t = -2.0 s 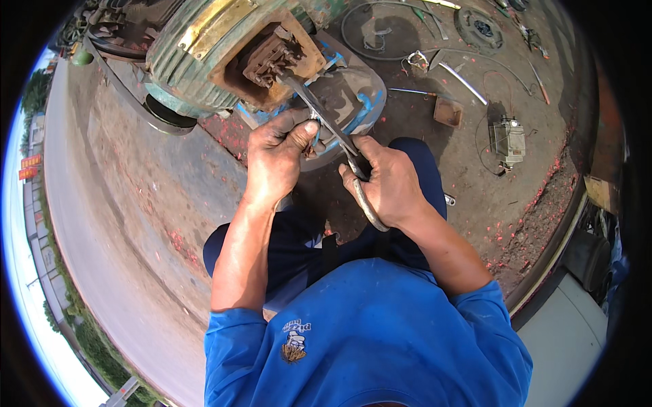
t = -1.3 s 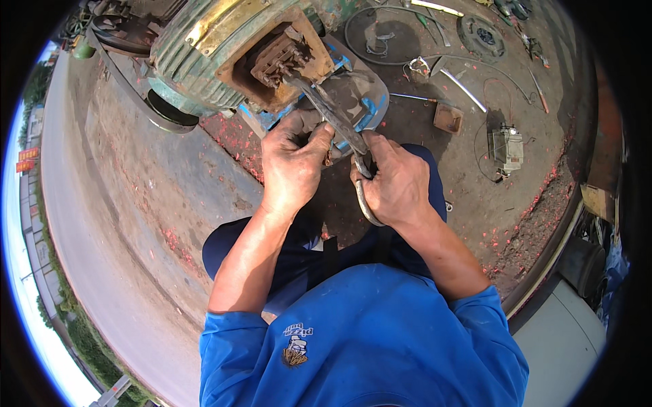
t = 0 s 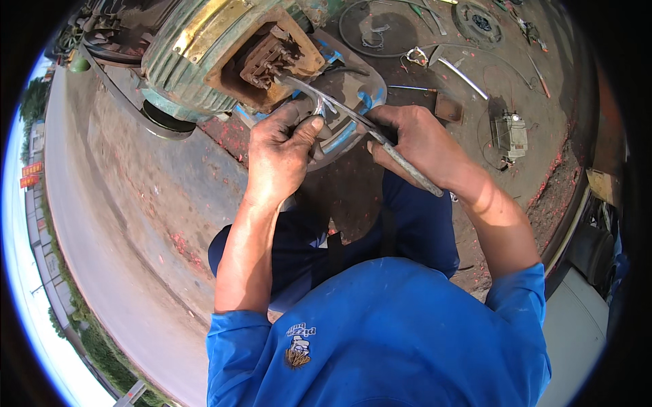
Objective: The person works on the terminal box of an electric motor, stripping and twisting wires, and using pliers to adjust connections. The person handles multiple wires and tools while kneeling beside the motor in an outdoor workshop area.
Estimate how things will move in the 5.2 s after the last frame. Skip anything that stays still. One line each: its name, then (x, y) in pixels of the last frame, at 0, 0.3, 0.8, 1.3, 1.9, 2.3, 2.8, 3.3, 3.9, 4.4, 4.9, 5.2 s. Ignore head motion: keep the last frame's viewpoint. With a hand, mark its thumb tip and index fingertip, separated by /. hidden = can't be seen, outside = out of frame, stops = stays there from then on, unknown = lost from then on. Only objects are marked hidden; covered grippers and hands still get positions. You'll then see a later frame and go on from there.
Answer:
large metal scissors: (362, 122) (363, 121) (347, 121) (348, 116) (353, 112) (355, 114) (349, 114) (353, 111) (402, 99) (338, 74) (325, 84) (304, 124)
cable with blue and red wires: (319, 108) (318, 106) (309, 119) (321, 115) (319, 110) (318, 106) (314, 112) (315, 112) (312, 106) (302, 105) (298, 110) (293, 97)
left hand: (320, 119)/(322, 110) (319, 119)/(322, 109) (321, 125)/(319, 123) (322, 128)/(320, 117) (317, 126)/(315, 112) (314, 124)/(312, 109) (315, 130)/(310, 114) (312, 129)/(310, 110) (317, 121)/(321, 114) (307, 120)/(313, 121) (310, 146)/(309, 142) (316, 149)/(309, 138)
right hand: (376, 149)/(368, 128) (373, 148)/(362, 134) (361, 154)/(364, 121) (366, 150)/(364, 119) (370, 144)/(364, 118) (364, 146)/(354, 132) (367, 144)/(369, 117) (372, 143)/(373, 115) (371, 136)/(383, 100) (313, 118)/(321, 81) (310, 124)/(311, 89) (325, 131)/(302, 91)

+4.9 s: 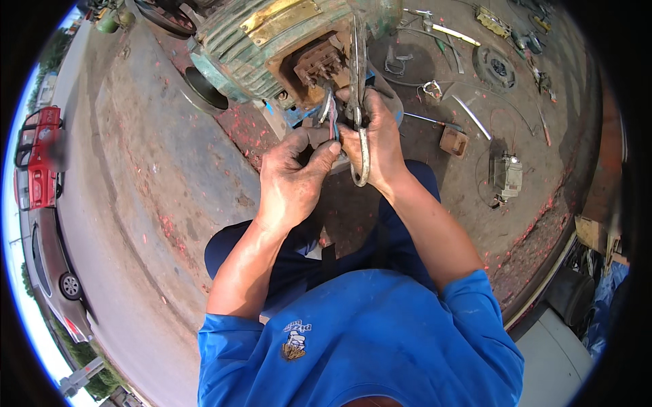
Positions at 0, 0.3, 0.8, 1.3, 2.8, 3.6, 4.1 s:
large metal scissors: (358, 97) (337, 127) (405, 94) (405, 76) (397, 139) (406, 127) (433, 181)
cable with blue and red wires: (332, 114) (333, 101) (350, 104) (353, 94) (353, 94) (352, 80) (327, 76)
left hand: (336, 148)/(334, 145) (339, 153)/(335, 141) (335, 96)/(353, 101) (340, 107)/(345, 113) (340, 107)/(344, 118) (334, 116)/(327, 119) (326, 101)/(312, 80)
right hand: (336, 129)/(343, 98) (350, 138)/(347, 96) (361, 116)/(385, 80) (369, 92)/(389, 63) (404, 169)/(405, 144) (418, 160)/(419, 155) (419, 202)/(420, 183)

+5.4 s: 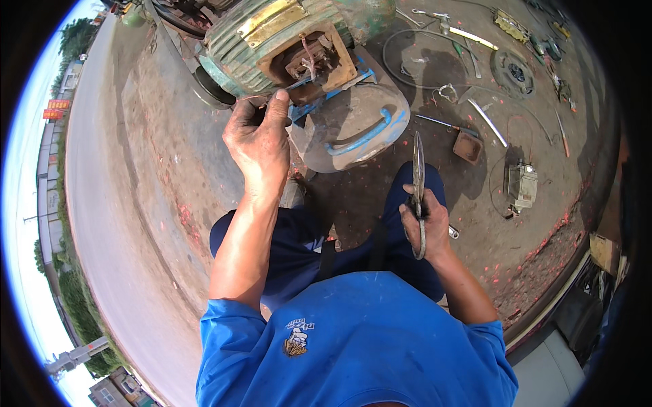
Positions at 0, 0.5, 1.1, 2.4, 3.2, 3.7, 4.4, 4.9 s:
large metal scissors: (419, 193) (397, 138) (375, 88) (375, 103) (386, 65) (384, 69) (383, 150) (378, 124)
cable with blue and red wires: (308, 75) (321, 92) (327, 99) (320, 99) (331, 98) (332, 96) (340, 94) (352, 93)
left hand: (281, 94)/(279, 96) (314, 114)/(319, 111) (325, 124)/(328, 128) (317, 99)/(323, 99) (307, 92)/(311, 91) (299, 102)/(306, 102) (322, 110)/(327, 110) (334, 115)/(337, 117)
right hand: (403, 210)/(407, 191) (363, 163)/(374, 134) (340, 103)/(350, 81) (338, 131)/(353, 91) (343, 82)/(362, 60) (347, 75)/(365, 58) (379, 176)/(388, 151) (373, 152)/(380, 139)

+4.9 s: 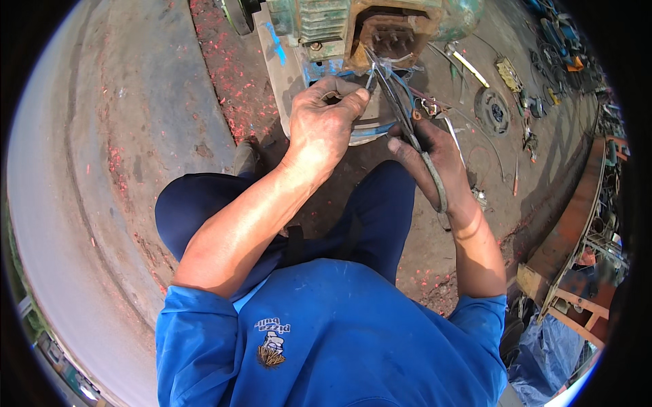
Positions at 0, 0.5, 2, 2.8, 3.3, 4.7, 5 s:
large metal scissors: (404, 120) (425, 177) (401, 83) (408, 87) (467, 131) hidden hidden
cable with blue and red wires: (392, 79) (386, 63) (369, 71) (367, 75) (365, 64) (357, 60) (355, 66)
left hand: (364, 93)/(363, 96) (376, 155)/(364, 143) (367, 67)/(363, 55) (354, 77)/(348, 78) (354, 78)/(354, 54) (356, 71)/(357, 57) (355, 81)/(354, 69)
right hand: (393, 146)/(397, 135) (412, 202)/(413, 188) (371, 96)/(387, 72) (375, 99)/(386, 70) (441, 127)/(454, 119) (371, 63)/(377, 54) (369, 63)/(378, 55)

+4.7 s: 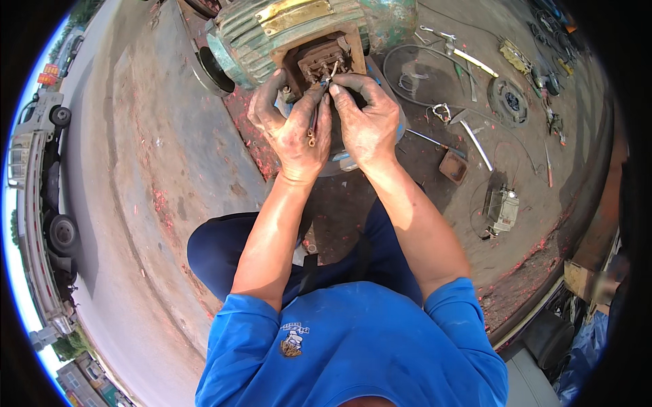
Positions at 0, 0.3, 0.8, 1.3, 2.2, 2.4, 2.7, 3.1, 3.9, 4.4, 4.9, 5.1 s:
large metal scissors: hidden hidden hidden hidden hidden hidden hidden hidden (416, 249) (421, 248) (397, 149) (384, 142)
cable with blue and red wires: (322, 92) (323, 97) (323, 94) (319, 100) (339, 92) (348, 99) (352, 106) (343, 103) (305, 90) (329, 107) (353, 106) (352, 104)
left hand: (325, 101)/(318, 90) (327, 111)/(319, 101) (329, 106)/(315, 96) (312, 128)/(305, 111) (338, 105)/(337, 86) (344, 107)/(346, 89) (345, 107)/(352, 89) (338, 104)/(348, 88) (308, 68)/(301, 66) (325, 92)/(329, 89) (344, 95)/(346, 94) (348, 99)/(348, 96)
right hand: (334, 90)/(337, 80) (334, 91)/(339, 81) (343, 85)/(349, 80) (333, 87)/(339, 81) (348, 97)/(350, 93) (351, 107)/(355, 101) (357, 109)/(366, 105) (350, 102)/(353, 101) (421, 255)/(425, 251) (413, 257)/(424, 252) (393, 170)/(403, 145) (380, 163)/(389, 135)

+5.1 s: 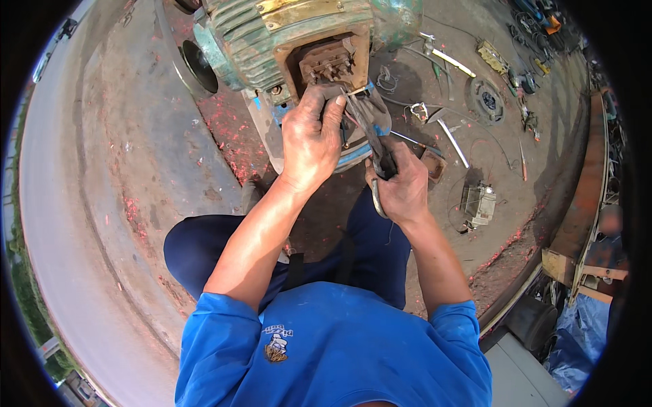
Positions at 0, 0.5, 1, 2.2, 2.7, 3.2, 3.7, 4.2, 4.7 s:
large metal scissors: (375, 146) (558, 180) hidden hidden hidden hidden hidden hidden hidden
cable with blue and red wires: (346, 107) (353, 103) (357, 101) (352, 105) (355, 112) (353, 109) (343, 112) (322, 99) (321, 101)
left hand: (343, 101)/(342, 99) (343, 104)/(343, 94) (356, 105)/(357, 90) (348, 100)/(349, 90) (350, 101)/(349, 92) (349, 101)/(349, 90) (337, 104)/(341, 90) (315, 113)/(313, 106) (310, 119)/(313, 121)
right hand: (371, 167)/(380, 139) (522, 156)/(531, 144) (411, 254)/(410, 255) (365, 107)/(365, 99) (370, 101)/(367, 104) (371, 87)/(357, 107) (383, 118)/(384, 107) (424, 198)/(425, 194) (337, 144)/(347, 126)

